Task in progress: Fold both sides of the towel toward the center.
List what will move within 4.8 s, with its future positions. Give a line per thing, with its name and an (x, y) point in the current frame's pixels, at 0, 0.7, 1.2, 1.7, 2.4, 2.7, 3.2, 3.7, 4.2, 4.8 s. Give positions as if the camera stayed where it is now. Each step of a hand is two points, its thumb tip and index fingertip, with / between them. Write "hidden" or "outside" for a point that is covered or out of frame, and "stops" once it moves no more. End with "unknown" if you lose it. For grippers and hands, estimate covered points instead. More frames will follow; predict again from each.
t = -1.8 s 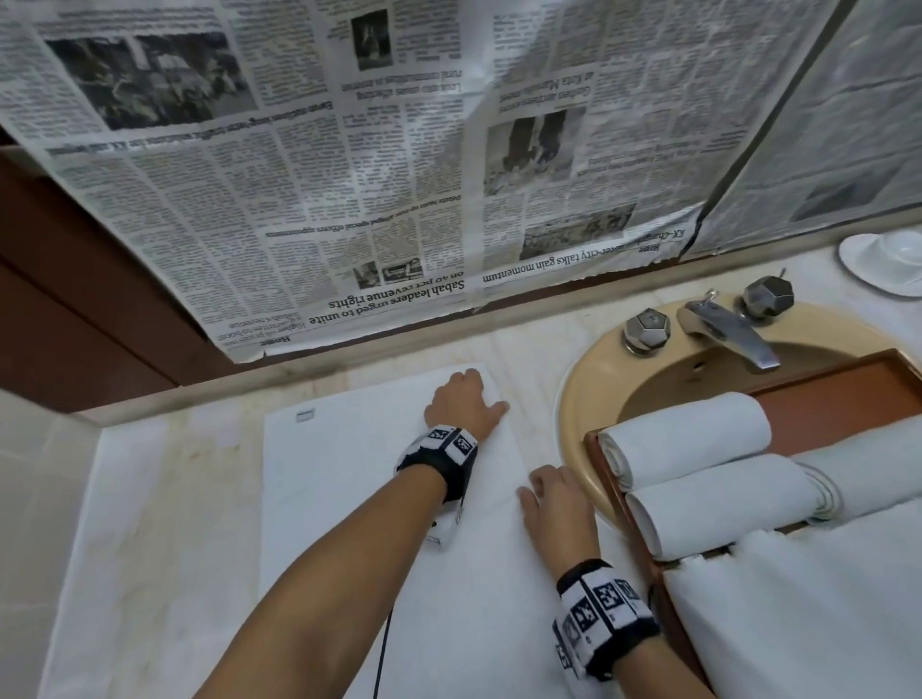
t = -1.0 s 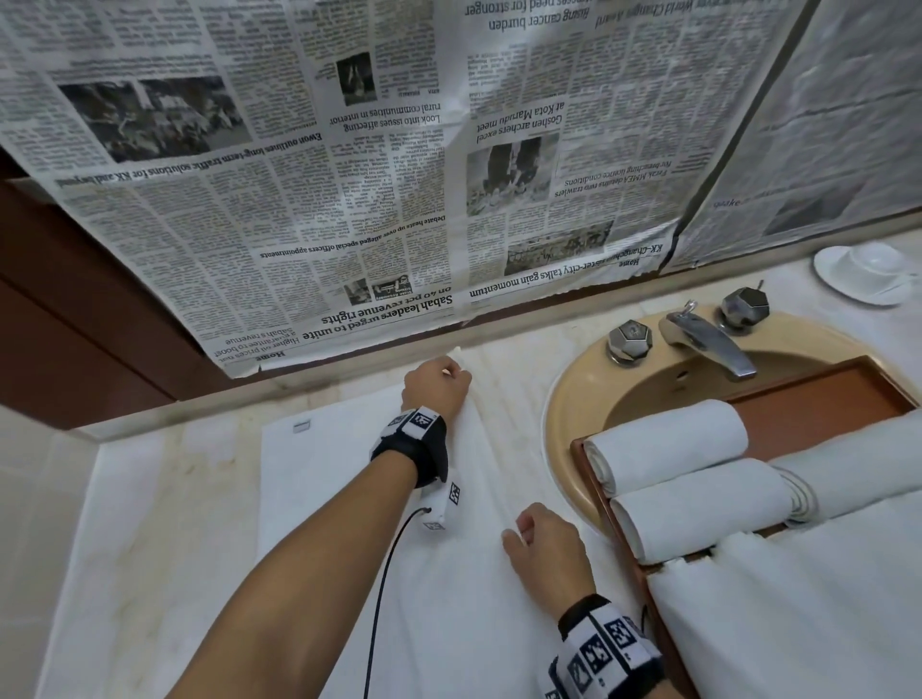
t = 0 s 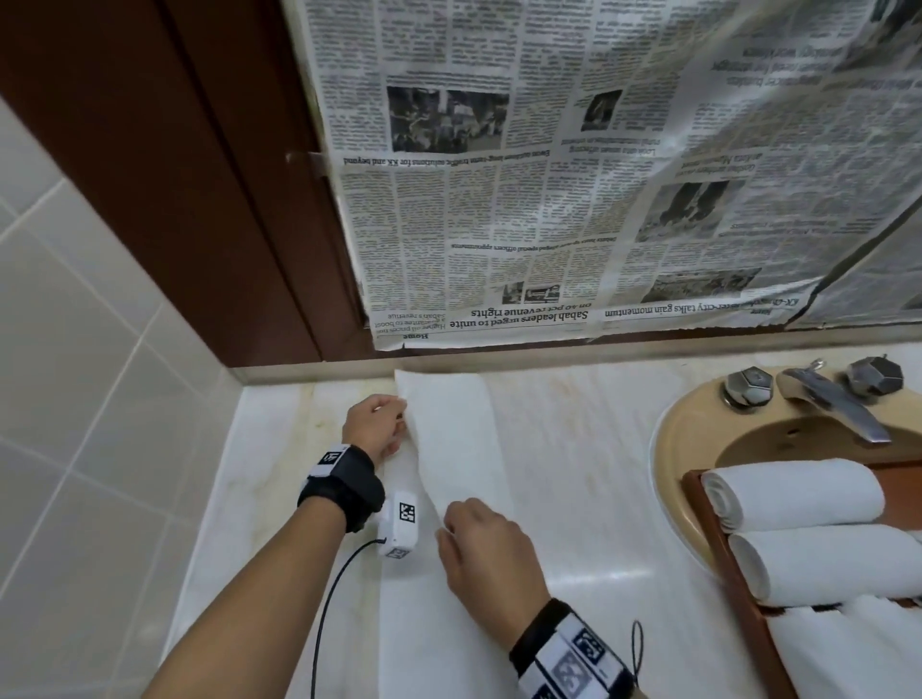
white towel: (454, 562) (440, 568) (444, 567) (449, 636) (449, 680) (452, 659) (478, 632) (480, 665) (477, 677) (470, 663)
left hand: (402, 405)/(404, 407) (377, 424)/(364, 425) (387, 497)/(379, 511) (384, 539)/(385, 546) (379, 617)/(372, 608) (370, 618)/(371, 607) (414, 545)/(392, 548) (407, 641)/(398, 627) (399, 655)/(403, 639) outside/(436, 668)
right hand: (441, 541)/(452, 548) (407, 564)/(417, 559) (448, 608)/(463, 621) (487, 686)/outside outside outside (475, 678)/(489, 656) outside outside outside/(482, 676)

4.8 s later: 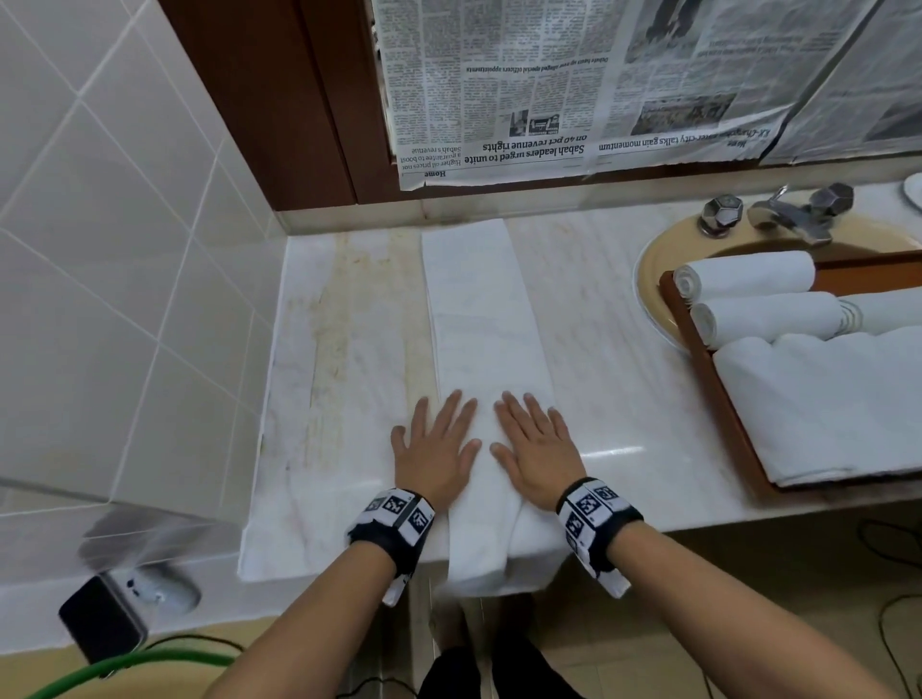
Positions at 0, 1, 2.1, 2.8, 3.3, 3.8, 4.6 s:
white towel: (493, 389) (508, 388) (516, 396) (513, 398) (522, 389) stops
left hand: (475, 440)/(468, 399) (491, 422)/(470, 388) (489, 473)/(465, 433) (496, 510)/(477, 462) (491, 505)/(470, 462) (505, 502)/(488, 458) (528, 444)/(507, 405)
right hand: (497, 443)/(501, 405) (536, 446)/(535, 407) (597, 466)/(597, 470) (572, 501)/(565, 453) (572, 500)/(576, 455) (574, 495)/(577, 458) (542, 455)/(531, 431)

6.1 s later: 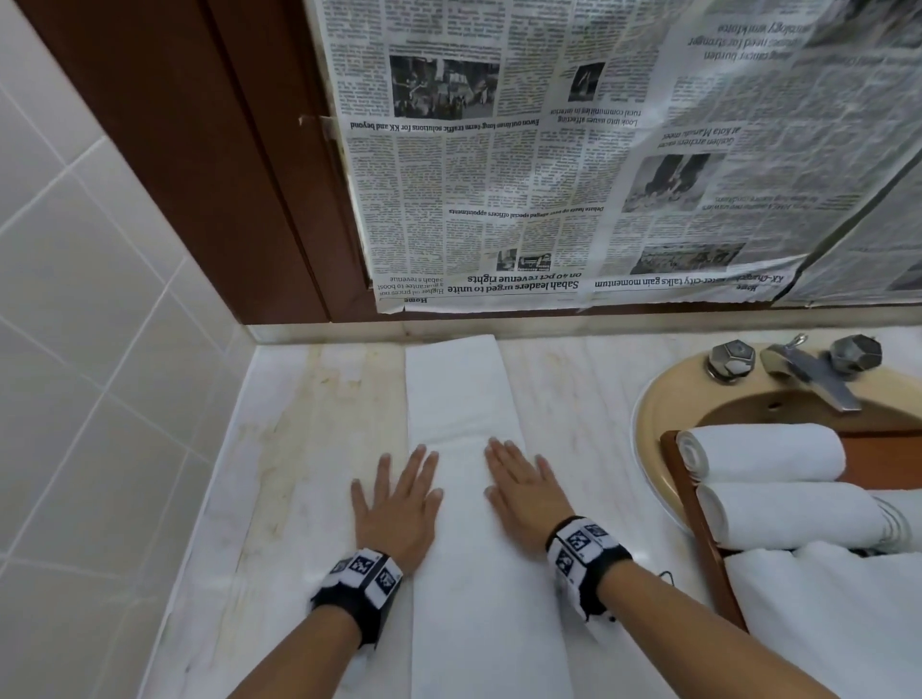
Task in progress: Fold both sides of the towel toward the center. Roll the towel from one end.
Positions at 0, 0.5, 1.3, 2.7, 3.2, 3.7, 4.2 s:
white towel: (475, 533) (472, 514) (477, 527) (484, 540) (486, 557) (482, 576) (487, 580)
left hand: (435, 490)/(430, 453) (444, 442)/(439, 411) (430, 467)/(416, 433) (466, 620)/(464, 567) (478, 698)/(476, 631) outside outside
right hand: (488, 487)/(486, 449) (464, 450)/(463, 426) (497, 492)/(503, 466) (502, 640)/(502, 587) outside/(506, 651) outside outside

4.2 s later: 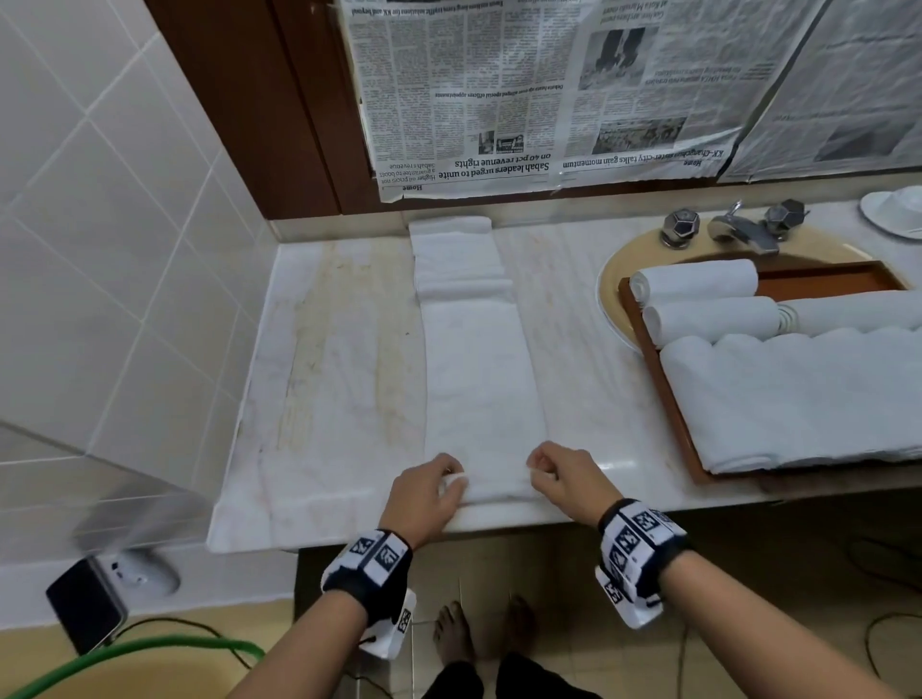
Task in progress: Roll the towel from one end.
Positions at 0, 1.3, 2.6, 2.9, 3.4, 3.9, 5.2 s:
white towel: (478, 368) (480, 357) (486, 363) (484, 365) (486, 373) (491, 385) (495, 394)
left hand: (465, 477)/(461, 473) (472, 471)/(462, 463) (489, 470)/(480, 445) (478, 440)/(472, 434) (489, 454)/(476, 442) (494, 471)/(481, 449) (494, 445)/(482, 443)
right hand: (534, 472)/(532, 466) (530, 443)/(525, 432) (515, 450)/(515, 438) (517, 469)/(515, 443) (515, 451)/(513, 422) (516, 460)/(514, 436) (518, 485)/(516, 434)

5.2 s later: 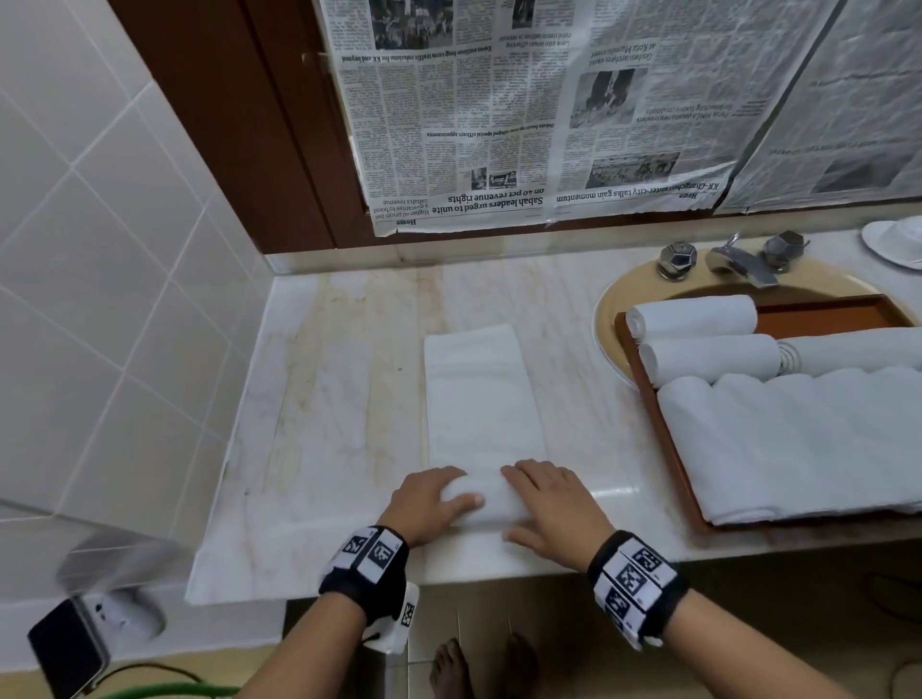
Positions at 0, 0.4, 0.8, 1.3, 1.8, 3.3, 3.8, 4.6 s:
white towel: (486, 437) (488, 453) (488, 450) (488, 463) (487, 479) (493, 470) (488, 458) (523, 488)
left hand: (483, 494)/(472, 488) (491, 525)/(478, 487) (495, 510)/(479, 477) (498, 517)/(480, 477) (490, 516)/(475, 485) (484, 490)/(461, 452) (490, 483)/(460, 439) (510, 511)/(494, 474)
right hand: (509, 535)/(508, 479) (499, 518)/(505, 492) (497, 511)/(506, 492) (507, 521)/(507, 483) (509, 535)/(508, 481) (519, 490)/(519, 436) (514, 449)/(510, 415) (548, 489)/(555, 473)

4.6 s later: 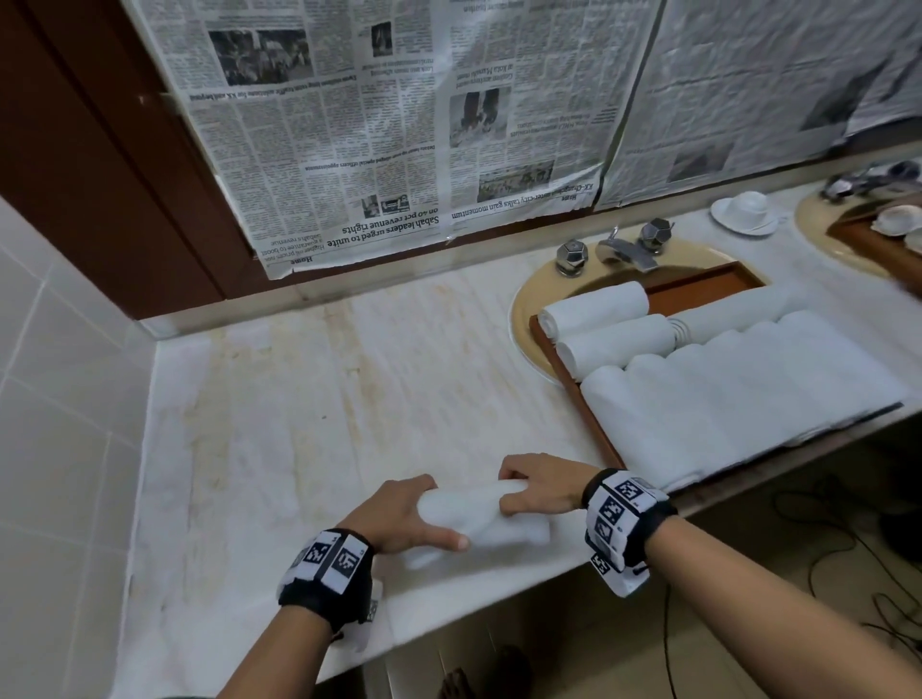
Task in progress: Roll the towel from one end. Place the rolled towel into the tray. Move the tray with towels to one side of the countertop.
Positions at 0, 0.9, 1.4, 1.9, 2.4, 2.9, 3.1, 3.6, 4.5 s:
white towel: (475, 515) (689, 304) (707, 267) (686, 289) (676, 294) (674, 295) (687, 290) stops
left hand: (467, 543)/(444, 507) (692, 307)/(668, 289) (707, 269)/(683, 256) (678, 291)/(654, 287) (658, 288)/(640, 280) (645, 298)/(625, 286) (642, 298)/(623, 285) (591, 372)/(561, 355) (585, 386)/(558, 373)
right hand: (500, 509)/(504, 489) (722, 310)/(702, 285) (732, 270)/(717, 251) (711, 280)/(694, 272) (702, 282)/(686, 259) (704, 280)/(708, 269) (723, 272)/(726, 256) (816, 351)/(812, 339) (705, 494)/(727, 485)

